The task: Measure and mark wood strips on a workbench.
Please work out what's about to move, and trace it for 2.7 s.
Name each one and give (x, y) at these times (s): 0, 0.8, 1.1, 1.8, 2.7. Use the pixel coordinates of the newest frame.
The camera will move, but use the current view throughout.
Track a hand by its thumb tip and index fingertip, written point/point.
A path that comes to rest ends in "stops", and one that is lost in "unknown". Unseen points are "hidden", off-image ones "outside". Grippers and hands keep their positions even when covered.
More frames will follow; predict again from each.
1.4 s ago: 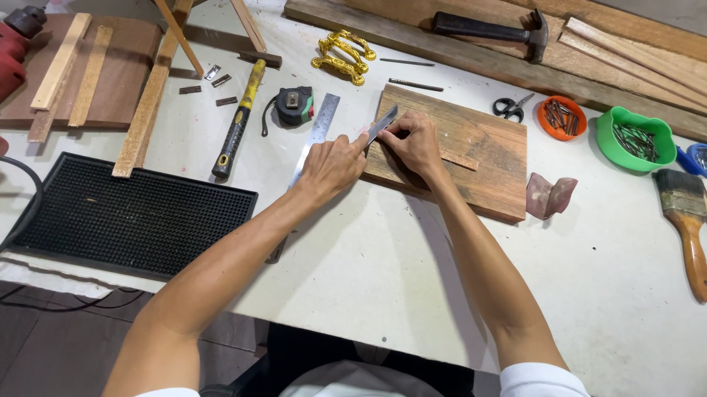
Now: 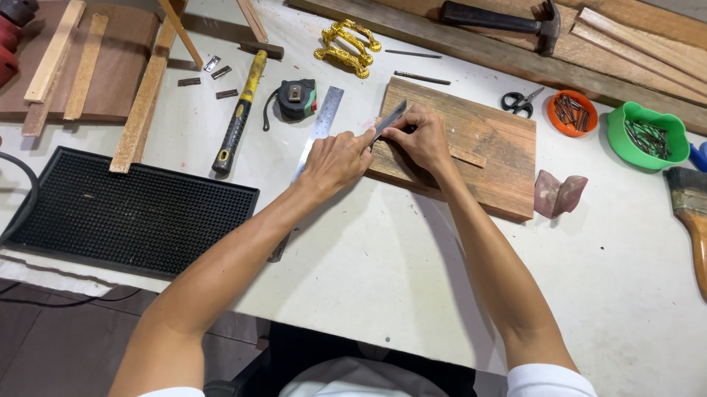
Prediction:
knife with green handle: (381, 126) (372, 126) (383, 131) (586, 202) (700, 199)
left hand: (365, 150)/(372, 127) (359, 150)/(351, 133) (366, 157)/(356, 145) (554, 216)/(549, 200) (667, 204)/(664, 193)
right hand: (384, 133)/(390, 126) (388, 133)/(396, 129) (405, 136)/(413, 131) (603, 207)/(617, 210) (701, 207)/outside

